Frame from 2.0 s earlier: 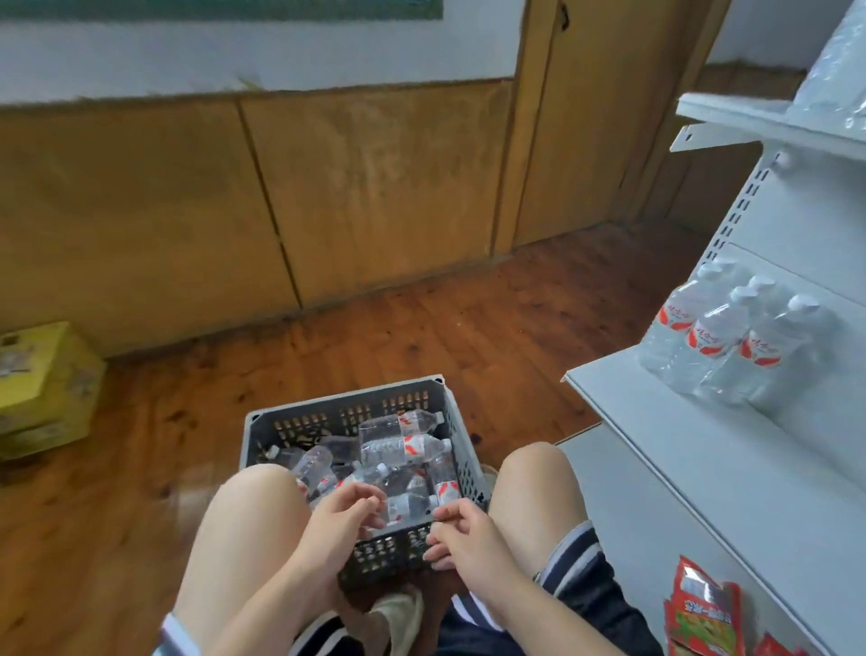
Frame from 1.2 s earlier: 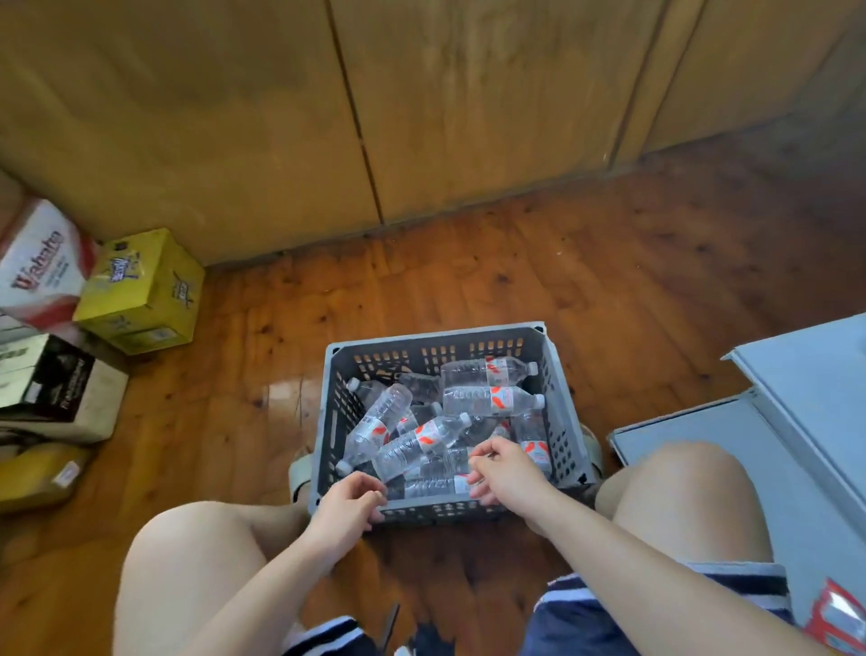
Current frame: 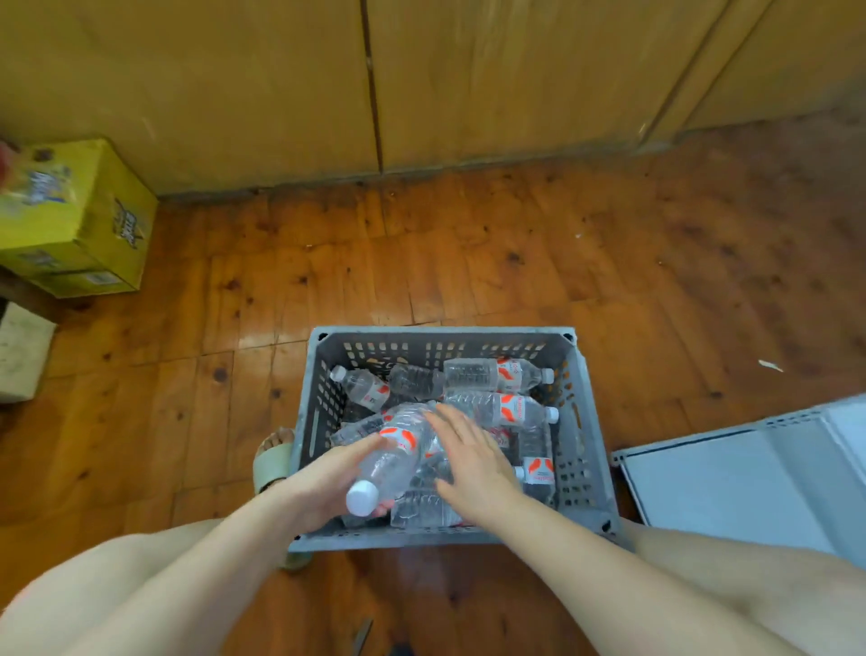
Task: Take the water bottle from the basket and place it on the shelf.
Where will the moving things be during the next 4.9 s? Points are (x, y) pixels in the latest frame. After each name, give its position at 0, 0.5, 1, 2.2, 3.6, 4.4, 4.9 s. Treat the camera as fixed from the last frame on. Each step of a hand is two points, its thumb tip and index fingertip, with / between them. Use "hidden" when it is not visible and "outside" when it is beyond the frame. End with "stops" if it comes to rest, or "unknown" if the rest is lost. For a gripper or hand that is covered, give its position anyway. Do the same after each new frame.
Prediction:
clear water bottle with red label: (392, 454) (516, 556) outside outside outside stops
left hand: (397, 438)/(398, 456) (462, 489)/(483, 600) outside/(660, 583) outside (825, 572)/outside outside outside
right hand: (436, 471)/(428, 406) (493, 578)/(515, 511) outside/(574, 594) outside outside outside outside

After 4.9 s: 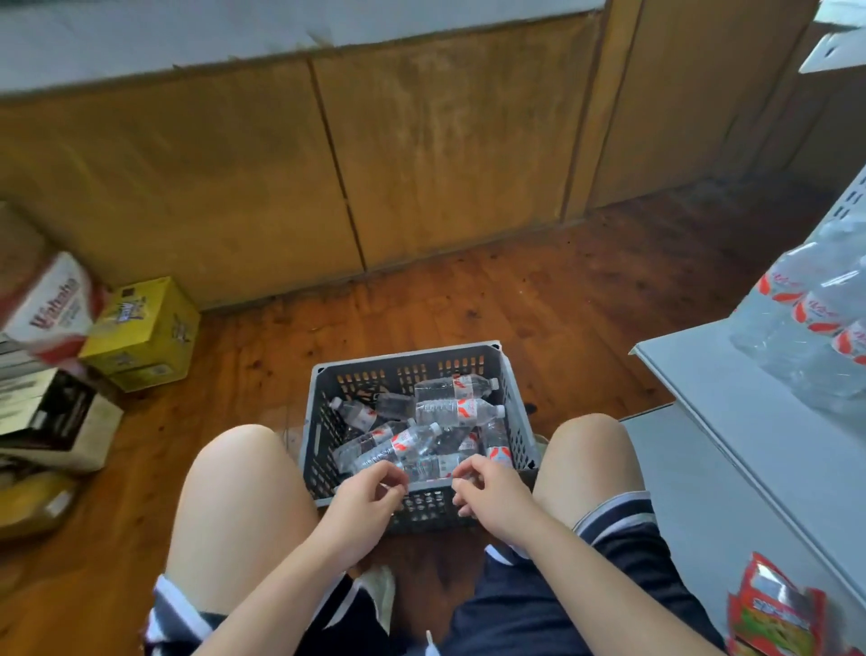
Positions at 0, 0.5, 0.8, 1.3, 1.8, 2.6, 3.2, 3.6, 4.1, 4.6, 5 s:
clear water bottle with red label: (398, 448) (398, 448) (398, 448) (402, 439) (385, 457) (447, 434) (535, 482) (616, 498) (759, 467) outside outside
left hand: (397, 490)/(408, 491) (359, 499)/(370, 497) (357, 466)/(365, 465) (385, 463)/(373, 437) (385, 457)/(369, 457) (426, 425)/(447, 437) (528, 509)/(499, 470) (586, 544)/(581, 510) (697, 533)/(696, 478) (739, 447)/(766, 409) (712, 461)/(753, 407)
right hand: (456, 478)/(452, 477) (428, 462)/(424, 464) (422, 448)/(419, 453) (415, 448)/(420, 450) (427, 449)/(427, 451) (463, 413)/(451, 410) (534, 460)/(538, 464) (604, 490)/(612, 483) (714, 480)/(737, 469) (865, 454)/outside outside

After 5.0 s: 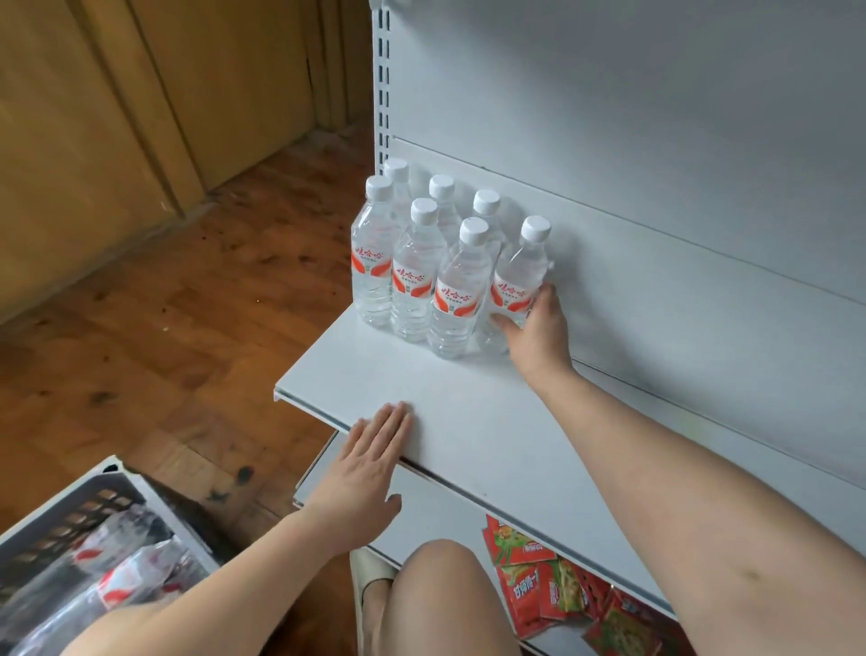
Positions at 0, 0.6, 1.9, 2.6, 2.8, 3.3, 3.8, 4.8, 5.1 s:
clear water bottle with red label: (130, 581) (130, 581) (130, 581) (130, 581) (130, 581) (111, 608) outside outside outside
left hand: (403, 482)/(406, 406) (308, 519)/(315, 476) outside outside outside (32, 631)/(16, 644) outside outside outside
right hand: (495, 318)/(529, 293) (403, 435)/(392, 437) outside outside (97, 653)/(98, 623) (154, 592)/(147, 555) outside outside outside

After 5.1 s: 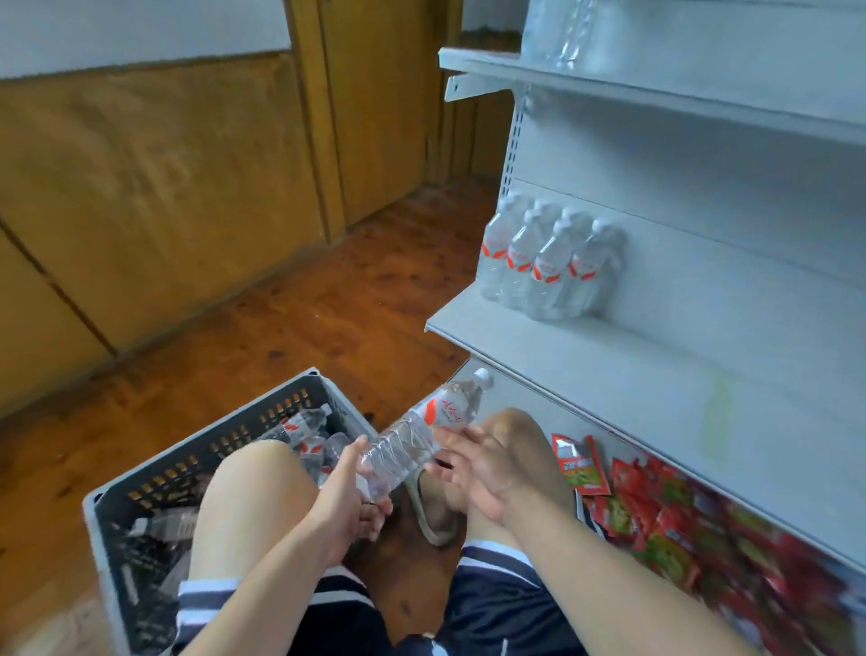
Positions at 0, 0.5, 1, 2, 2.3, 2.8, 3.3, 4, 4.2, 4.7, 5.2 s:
clear water bottle with red label: (419, 436) (495, 400) (577, 315) (577, 282) stops
clear water bottle with red label: (298, 523) (298, 523) (298, 523) (298, 523) (298, 523) (298, 523) (298, 523) (298, 523) (297, 520) (289, 504) (287, 491)
left hand: (364, 437)/(382, 483) (444, 402)/(475, 441) (531, 347)/(531, 331) (432, 414)/(441, 408) (344, 468)/(358, 463) (259, 519)/(276, 508) (226, 560)/(242, 548) (237, 542)/(239, 543) (258, 545)/(256, 553) (248, 521)/(236, 530) (282, 556)/(251, 521)
right hand: (431, 435)/(432, 423) (479, 409)/(499, 387) (558, 338)/(582, 318) (452, 362)/(446, 364) (402, 433)/(391, 444) (341, 463)/(336, 476) (309, 484)/(303, 491) (324, 483)/(320, 480) (346, 488)/(331, 483) (325, 488)/(312, 472) (309, 424)/(338, 452)

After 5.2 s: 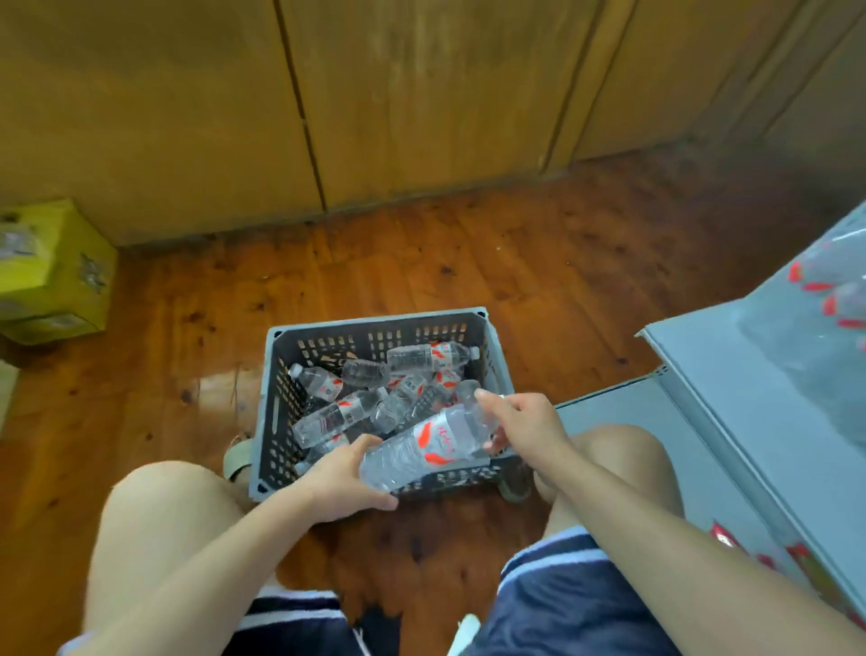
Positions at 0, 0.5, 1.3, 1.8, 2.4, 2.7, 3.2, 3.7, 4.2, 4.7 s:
clear water bottle with red label: (428, 445) (503, 463) outside outside outside outside stops
left hand: (397, 501)/(381, 441) (469, 522)/(441, 473) (785, 581)/(747, 513) outside (797, 460)/(813, 426) (800, 463)/(805, 427) (613, 469)/(631, 469) (496, 468)/(518, 473) (374, 478)/(391, 477) (334, 462)/(350, 459)
right hand: (477, 389)/(490, 433) (579, 423)/(542, 421) (830, 543)/(841, 535) outside outside outside (708, 449)/(666, 466) (568, 462)/(567, 505) (471, 464)/(479, 476) (439, 428)/(438, 436)

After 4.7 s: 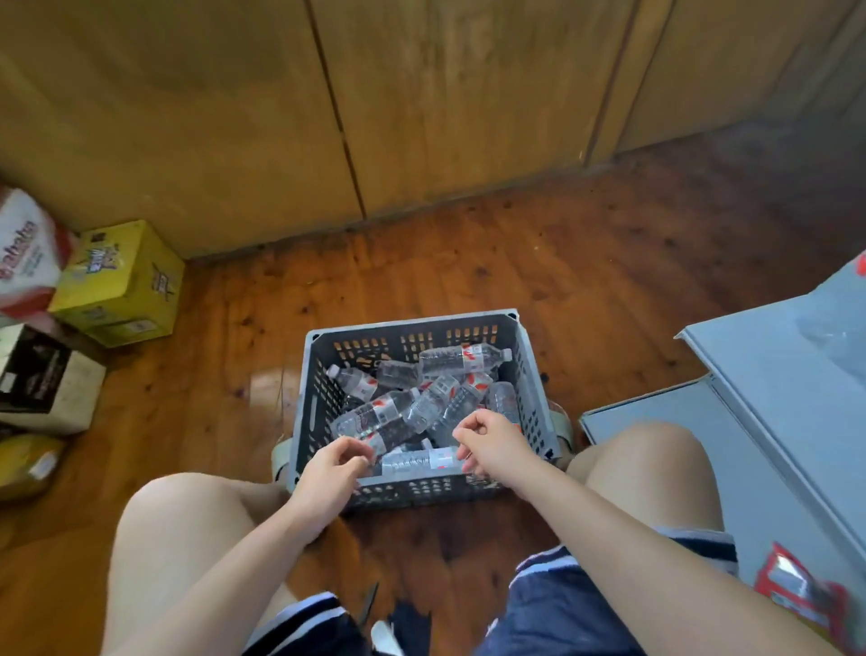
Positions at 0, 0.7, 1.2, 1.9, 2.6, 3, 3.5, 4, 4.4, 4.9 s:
clear water bottle with red label: (425, 463) (426, 457) (422, 443) (429, 491) (601, 529) (770, 597) outside outside outside outside
left hand: (358, 459)/(374, 457) (391, 449)/(381, 449) (386, 442)/(383, 446) (403, 525)/(381, 459) (577, 509)/(590, 564) (716, 568)/(689, 558) outside (815, 516)/outside (786, 514)/outside (792, 505)/(815, 470)
right hand: (460, 430)/(459, 438) (462, 447)/(478, 446) (470, 429)/(472, 436) (501, 440)/(492, 457) (637, 494)/(594, 480) (762, 568)/(738, 538) outside outside outside outside

